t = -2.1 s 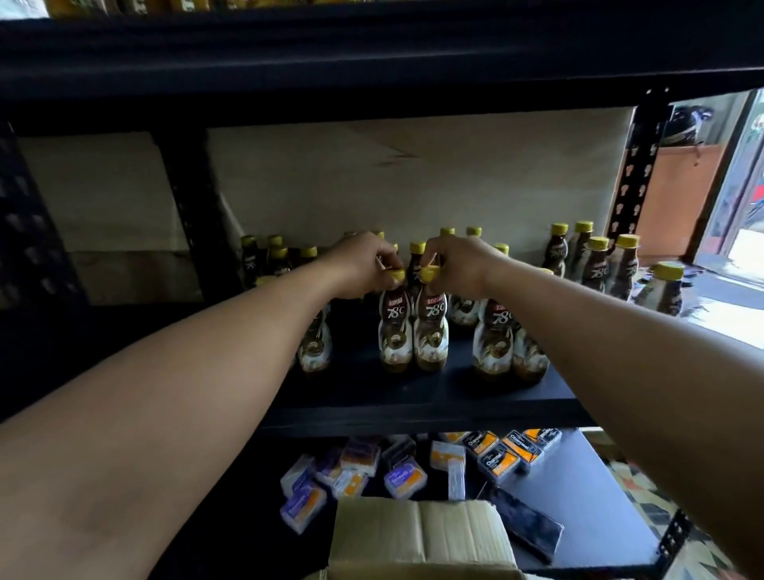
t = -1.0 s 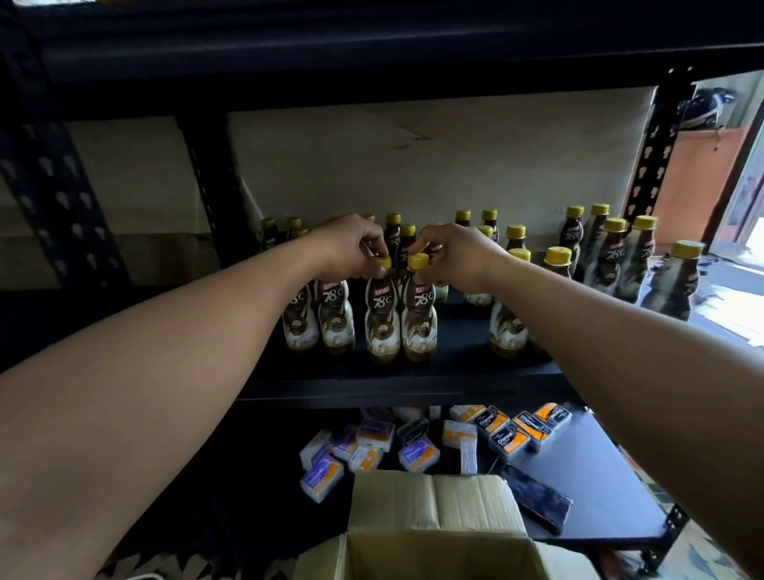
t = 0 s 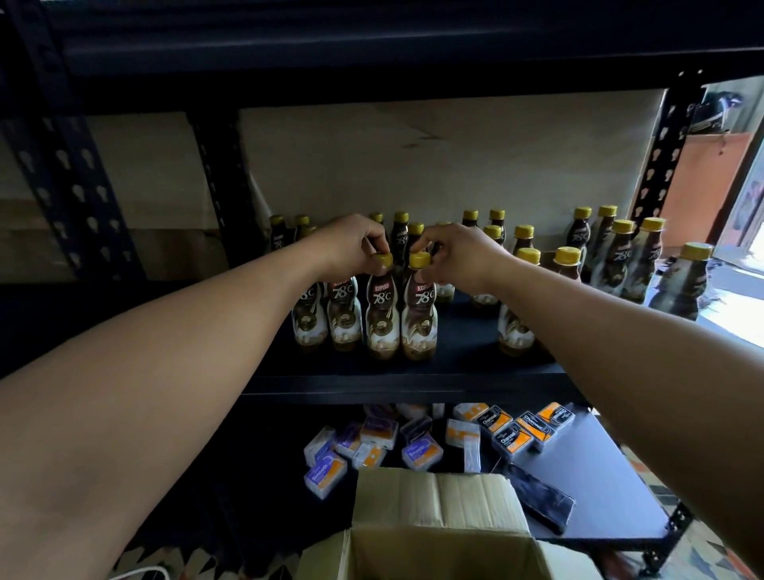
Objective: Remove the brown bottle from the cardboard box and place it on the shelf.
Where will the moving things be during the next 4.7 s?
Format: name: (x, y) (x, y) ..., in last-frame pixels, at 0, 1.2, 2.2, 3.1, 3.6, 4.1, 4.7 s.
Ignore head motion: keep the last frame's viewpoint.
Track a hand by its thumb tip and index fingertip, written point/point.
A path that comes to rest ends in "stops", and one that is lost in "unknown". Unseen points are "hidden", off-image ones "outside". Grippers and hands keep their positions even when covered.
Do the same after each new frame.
brown Kopiko bottle with yellow cap: (414, 244) (414, 244) (402, 260) (378, 259) (378, 260) (378, 259) (373, 277)
brown Kopiko bottle with yellow cap: (445, 289) (445, 289) (431, 263) (408, 267) (408, 267) (407, 267) (399, 252)
left hand: (389, 267)/(387, 257) (410, 221)/(408, 212) (402, 237)/(406, 233) (380, 246)/(387, 232) (379, 244)/(387, 232) (379, 247)/(387, 235) (344, 212)/(343, 213)
right hand: (416, 276)/(413, 251) (440, 221)/(438, 210) (428, 237)/(423, 228) (408, 245)/(399, 233) (408, 246)/(399, 230) (407, 246)/(399, 231) (394, 210)/(396, 198)

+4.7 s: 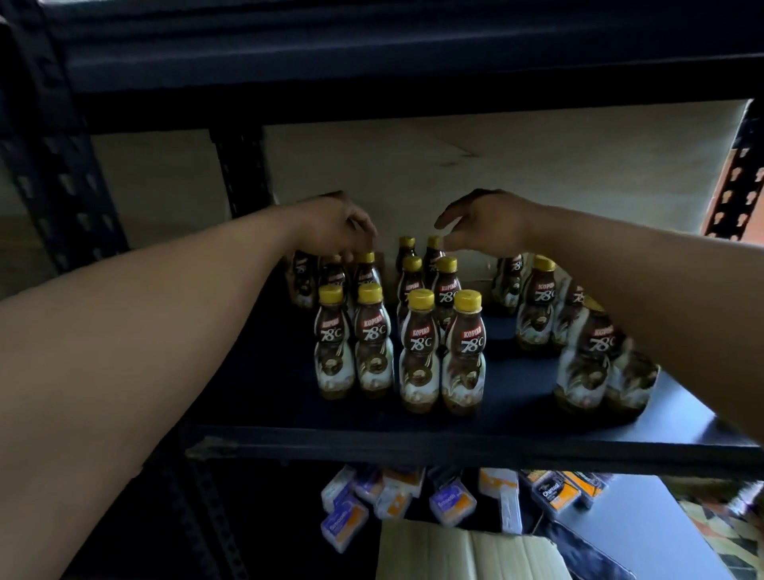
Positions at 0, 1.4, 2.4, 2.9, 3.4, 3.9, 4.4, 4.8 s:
brown Kopiko bottle with yellow cap: (333, 343) (297, 351) (249, 356) (251, 352) stops
brown Kopiko bottle with yellow cap: (372, 342) (342, 347) (296, 351) stops
brown Kopiko bottle with yellow cap: (333, 277) (333, 277) (333, 277) (333, 277) (333, 277) (333, 277) (333, 277) (333, 293)
brown Kopiko bottle with yellow cap: (365, 276) (365, 276) (365, 276) (365, 276) (365, 276) (365, 276) (365, 276) (364, 293)
left hand: (378, 241)/(377, 242) (302, 317)/(300, 299) (248, 319)/(249, 301) (250, 314)/(250, 295) (250, 316)/(251, 291) (279, 249)/(277, 251) (338, 257)/(344, 237) (336, 266)/(340, 258)
right hand: (436, 240)/(436, 225) (329, 304)/(325, 284) (278, 311)/(282, 292) (280, 308)/(283, 289) (278, 310)/(281, 291) (306, 250)/(320, 248) (369, 248)/(359, 229) (363, 261)/(358, 254)

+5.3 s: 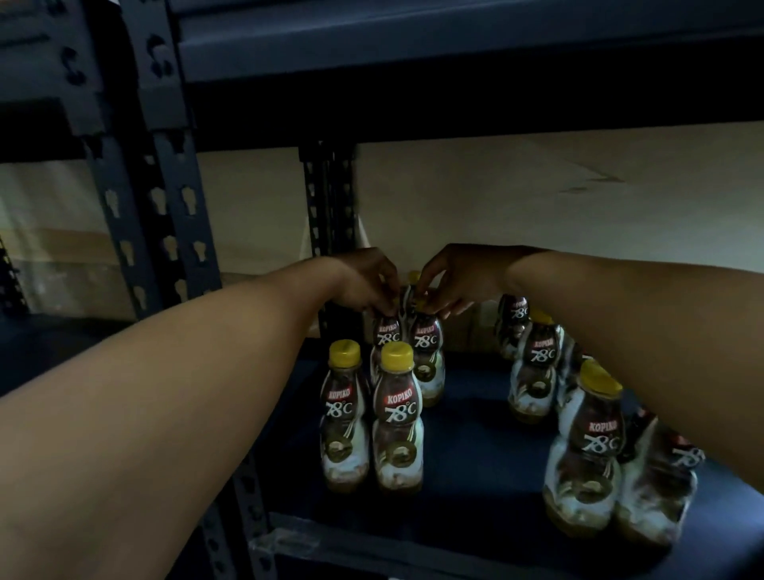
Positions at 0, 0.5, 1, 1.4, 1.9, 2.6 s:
brown Kopiko bottle with yellow cap: (387, 340) (372, 341) stops
brown Kopiko bottle with yellow cap: (426, 347) (415, 342) stops
left hand: (393, 314)/(394, 301) (380, 315)/(386, 296) (379, 315)/(384, 291) (377, 317)/(386, 288) (375, 315)/(385, 290) (372, 321)/(378, 290)
right hand: (428, 311)/(421, 300) (414, 309)/(408, 298) (411, 309)/(405, 296) (416, 316)/(403, 295) (416, 314)/(403, 292) (409, 314)/(400, 295)

